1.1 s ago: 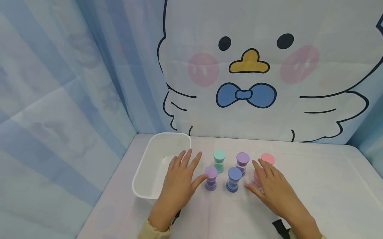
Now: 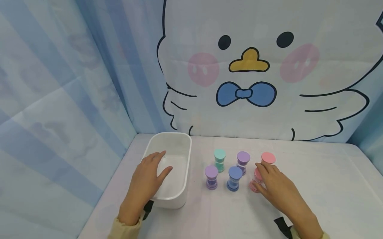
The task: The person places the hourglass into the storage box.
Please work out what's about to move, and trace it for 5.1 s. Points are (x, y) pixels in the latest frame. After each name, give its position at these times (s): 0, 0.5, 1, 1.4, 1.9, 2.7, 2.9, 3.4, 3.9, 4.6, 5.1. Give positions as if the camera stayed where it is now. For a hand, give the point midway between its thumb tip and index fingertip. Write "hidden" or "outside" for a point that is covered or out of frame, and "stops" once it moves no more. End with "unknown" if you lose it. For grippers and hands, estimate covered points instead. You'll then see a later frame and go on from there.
pink hourglass: (257, 180) (257, 180) (257, 180) (257, 180) (257, 180) (256, 179) (256, 177) (257, 171) (258, 165) (255, 155) (242, 149)
left hand: (170, 160) (158, 159) (150, 159) (146, 161) stops
right hand: (254, 175) (256, 176) (256, 176) (255, 175) (255, 175) (254, 174) (255, 172) (256, 166) (258, 161) (255, 151) (243, 144)

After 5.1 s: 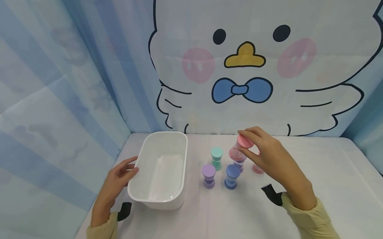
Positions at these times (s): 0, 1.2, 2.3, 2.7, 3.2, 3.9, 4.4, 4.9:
pink hourglass: (240, 148) (211, 141) (189, 137) (183, 136) (175, 137) (168, 141) (167, 145) (166, 149)
right hand: (240, 143) (209, 138) (185, 135) (180, 133) (171, 133) (164, 138) (162, 140) (161, 143)

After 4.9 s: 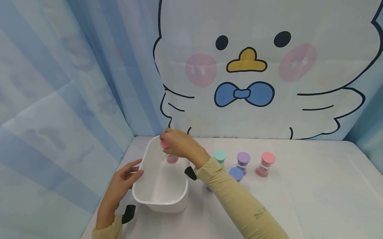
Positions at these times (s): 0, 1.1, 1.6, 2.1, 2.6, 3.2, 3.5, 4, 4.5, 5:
pink hourglass: (169, 151) (166, 157) stops
right hand: (164, 146) (162, 153) (163, 154) (164, 156) (161, 155) (159, 151) (160, 150) (166, 151) (173, 152) (184, 154)

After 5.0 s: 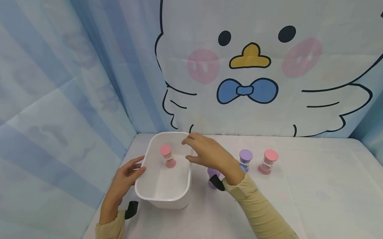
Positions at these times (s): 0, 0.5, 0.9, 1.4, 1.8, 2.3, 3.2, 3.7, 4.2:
right hand: (186, 152) (196, 154) (202, 157) (211, 159) (217, 160) (228, 165) (233, 173) stops

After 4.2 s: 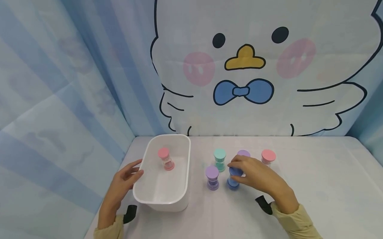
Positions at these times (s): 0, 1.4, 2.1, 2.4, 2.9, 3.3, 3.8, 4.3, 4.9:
blue hourglass: (235, 177) (227, 157) (212, 149) (208, 146) (198, 143) (192, 142) (188, 142) (184, 143) (177, 145)
right hand: (231, 173) (224, 153) (211, 146) (206, 144) (197, 140) (191, 140) (187, 139) (182, 140) (175, 142)

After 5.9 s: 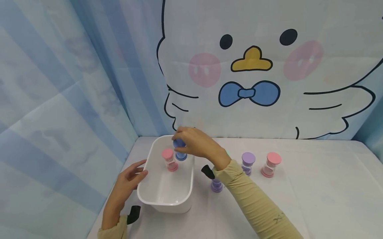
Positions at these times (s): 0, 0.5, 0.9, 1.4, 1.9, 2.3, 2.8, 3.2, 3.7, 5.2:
blue hourglass: (180, 149) (181, 152) (183, 156) (184, 159) stops
right hand: (176, 146) (177, 150) (177, 154) (179, 156) (178, 156) (177, 157) (177, 153) (180, 152) (189, 154) (206, 169)

